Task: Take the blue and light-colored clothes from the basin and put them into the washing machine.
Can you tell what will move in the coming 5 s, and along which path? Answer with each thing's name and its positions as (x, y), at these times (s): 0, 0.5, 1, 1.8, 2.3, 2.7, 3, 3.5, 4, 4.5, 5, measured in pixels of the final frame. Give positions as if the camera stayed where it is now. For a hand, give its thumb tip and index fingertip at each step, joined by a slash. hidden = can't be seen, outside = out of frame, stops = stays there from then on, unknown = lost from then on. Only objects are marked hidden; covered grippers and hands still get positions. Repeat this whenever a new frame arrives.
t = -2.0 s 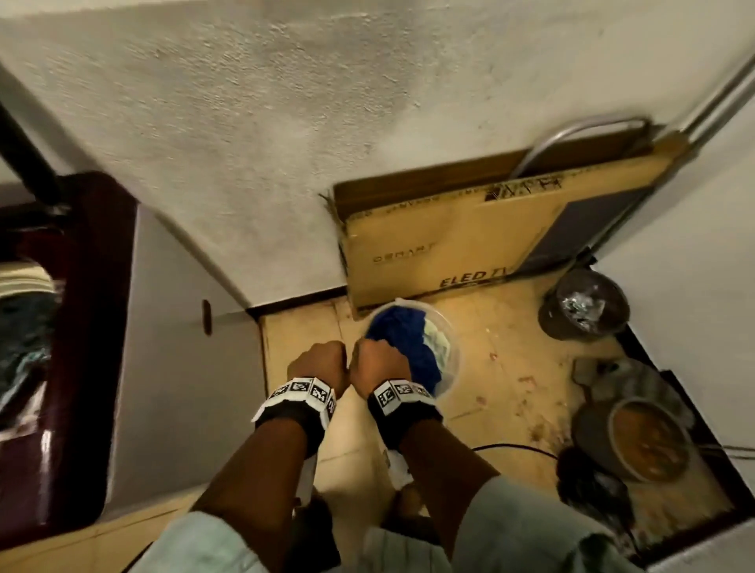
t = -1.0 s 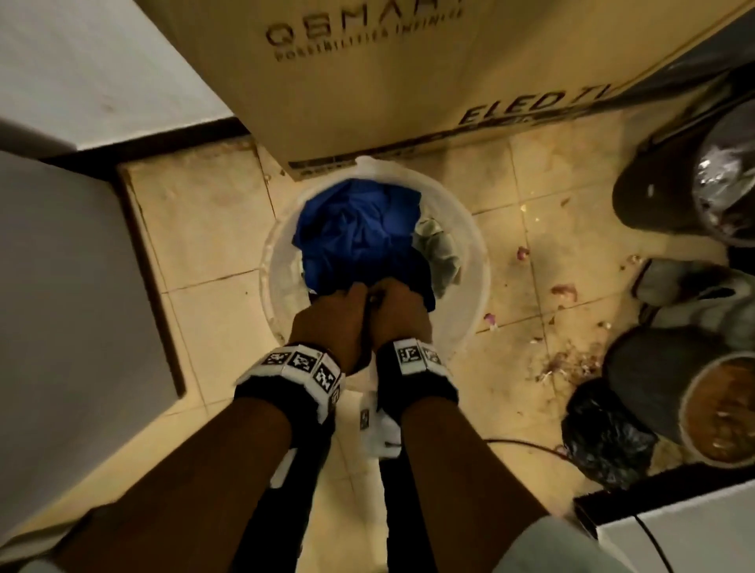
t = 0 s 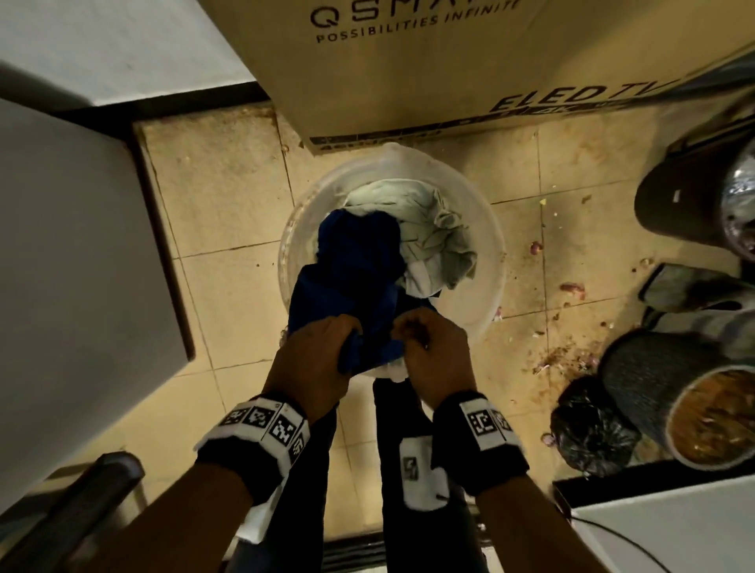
royal blue garment: (352, 289) (325, 390) (338, 304) (293, 397) (261, 425) (262, 365) (239, 398) (244, 388) (288, 365) (282, 349) (284, 332)
light beige trousers: (422, 230) (422, 230) (422, 230) (422, 230) (422, 230) (422, 230) (422, 230) (422, 230) (387, 236) (381, 236) (404, 241)
left hand: (352, 354)/(358, 334) outside (302, 340)/(289, 309) (246, 468)/(248, 406) (176, 524)/(194, 424) (243, 394)/(214, 360) (202, 403)/(234, 354) (271, 406)/(244, 353) (278, 379)/(261, 344) (270, 363)/(254, 331) (277, 345)/(256, 316)
right hand: (410, 344)/(391, 322) (338, 352)/(323, 324) (390, 328)/(402, 299) (364, 402)/(362, 334) (359, 321)/(360, 314) (345, 344)/(347, 327) (238, 433)/(244, 408) (269, 427)/(256, 392) (435, 265)/(453, 242) (421, 239)/(448, 208) (474, 224)/(473, 200)

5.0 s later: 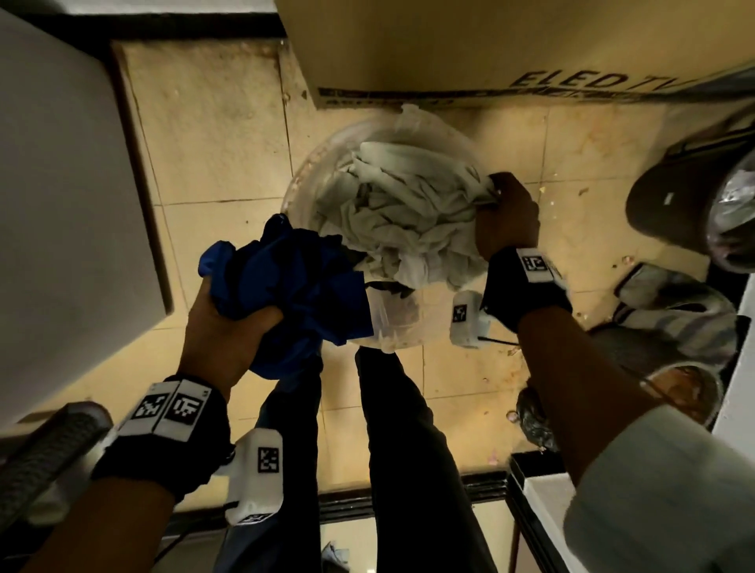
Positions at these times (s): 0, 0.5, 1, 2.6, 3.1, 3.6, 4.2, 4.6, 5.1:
royal blue garment: (287, 293) (275, 331) (226, 407) hidden (183, 278) (178, 330) outside hidden hidden
light beige trousers: (407, 213) (510, 280) (342, 395) hidden (357, 311) (312, 406) (167, 525) (153, 445) hidden
left hand: (278, 306)/(259, 274) (270, 354)/(244, 308) (253, 429)/(262, 347) unknown
right hand: (487, 202)/(487, 178) (703, 311)/(675, 286) (277, 469)/(263, 396) unknown

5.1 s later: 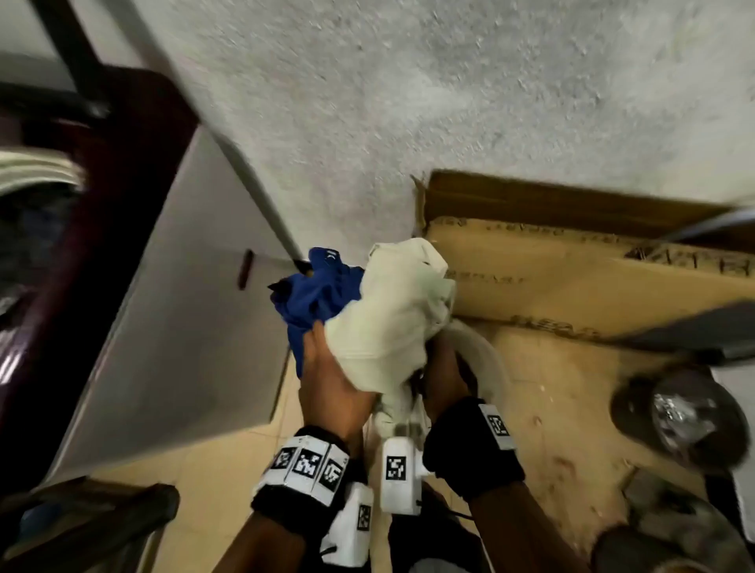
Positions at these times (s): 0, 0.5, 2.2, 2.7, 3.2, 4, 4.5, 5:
royal blue garment: (316, 295) (41, 145) outside outside (10, 273) (41, 279) (51, 285) (61, 290)
light beige trousers: (395, 313) (196, 100) outside outside outside (94, 230) (117, 241) (136, 251)
left hand: (386, 364)/(351, 327) (218, 263)/(130, 151) outside outside (35, 254)/(20, 278) (65, 284)/(74, 284) unknown
right hand: (425, 317)/(393, 335) (170, 94)/(155, 26) outside/(6, 133) unknown

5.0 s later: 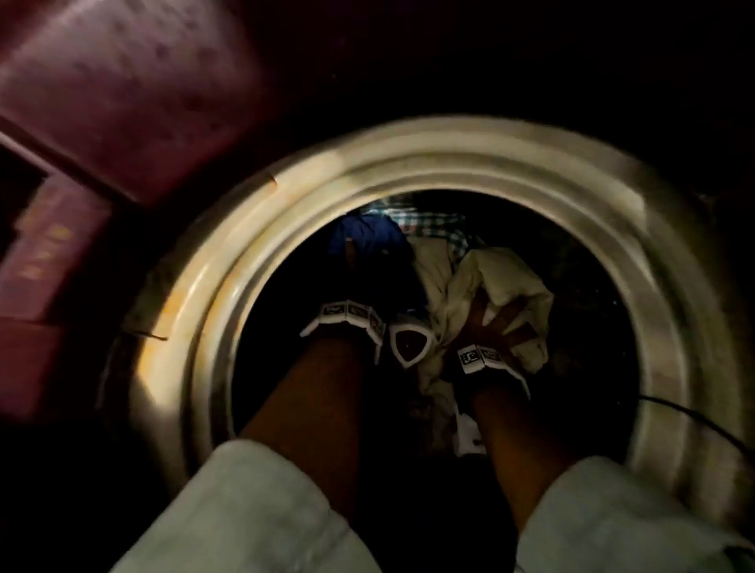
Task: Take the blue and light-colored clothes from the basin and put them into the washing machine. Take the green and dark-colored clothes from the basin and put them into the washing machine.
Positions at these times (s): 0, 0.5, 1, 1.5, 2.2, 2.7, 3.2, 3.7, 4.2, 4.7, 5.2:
royal blue garment: (368, 254) (348, 253) (348, 253) (348, 253) hidden hidden hidden hidden hidden hidden hidden
light beige trousers: (486, 307) (485, 325) (485, 325) (485, 325) hidden hidden hidden hidden hidden hidden hidden
left hand: (371, 322)/(356, 292) (428, 303)/(400, 270) outside outside outside outside outside outside outside outside outside
right hand: (436, 321)/(490, 284) (443, 319)/(465, 302) outside unknown

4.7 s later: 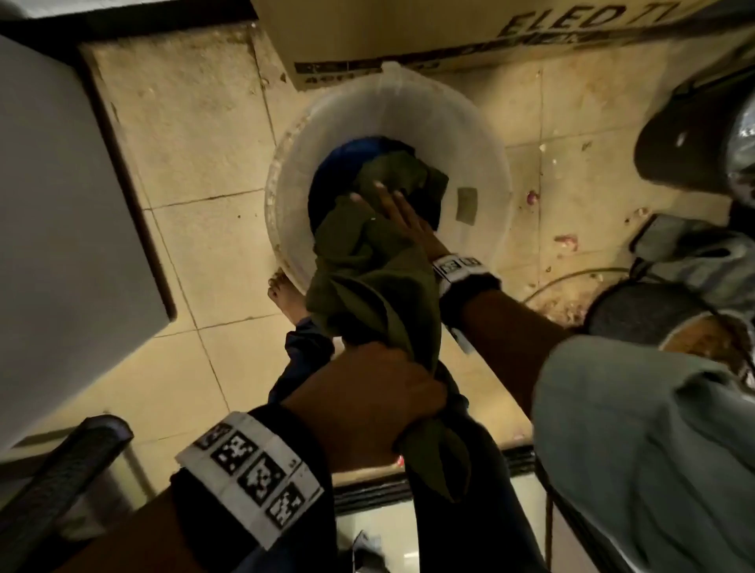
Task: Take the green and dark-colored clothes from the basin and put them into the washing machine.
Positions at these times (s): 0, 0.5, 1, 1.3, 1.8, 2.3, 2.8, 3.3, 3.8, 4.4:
olive green garment: (377, 278) (320, 259) (350, 281) (323, 338) (337, 326) (319, 288) (306, 289) (303, 320) (389, 364) (305, 447)
navy garment with white band: (348, 171) (348, 171) (348, 171) (348, 171) (348, 171) (352, 177) (338, 179) (408, 171) hidden hidden
left hand: (426, 436)/(428, 425) (328, 340)/(312, 283) (320, 299)/(326, 276) (289, 355)/(290, 313) (318, 370)/(346, 330) (307, 312)/(315, 289) (307, 301)/(309, 279) (298, 302)/(290, 289) (312, 345)/(310, 318) (337, 543)/(395, 469)
right hand: (351, 261)/(357, 197) (422, 234)/(426, 218) (310, 371)/(297, 346) (392, 316)/(389, 260) (373, 287)/(377, 274) (366, 217)/(364, 195) (377, 194)/(387, 194) (504, 239)/(498, 236) (296, 451)/(261, 390) (378, 296)/(349, 237)

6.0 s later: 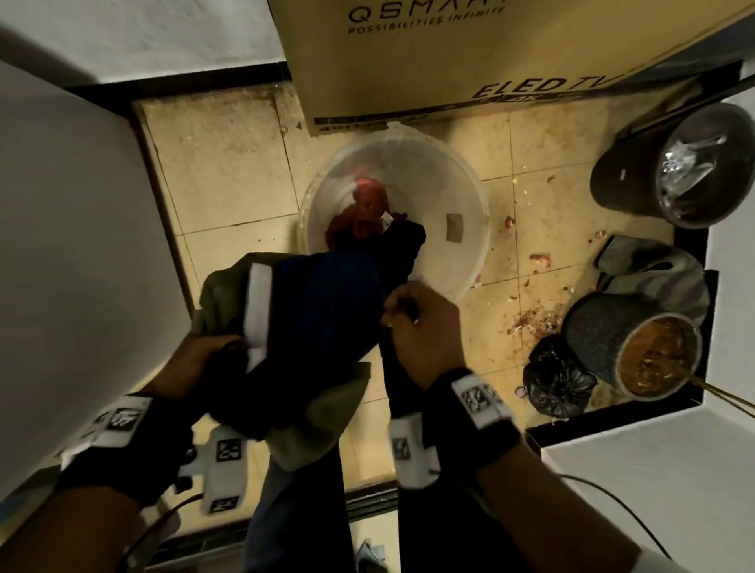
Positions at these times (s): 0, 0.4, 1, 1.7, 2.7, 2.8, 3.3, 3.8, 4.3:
olive green garment: (307, 419) (266, 368) (200, 287) outside hidden hidden hidden hidden hidden
navy garment with white band: (324, 313) (331, 284) (340, 238) (177, 253) hidden hidden hidden hidden hidden

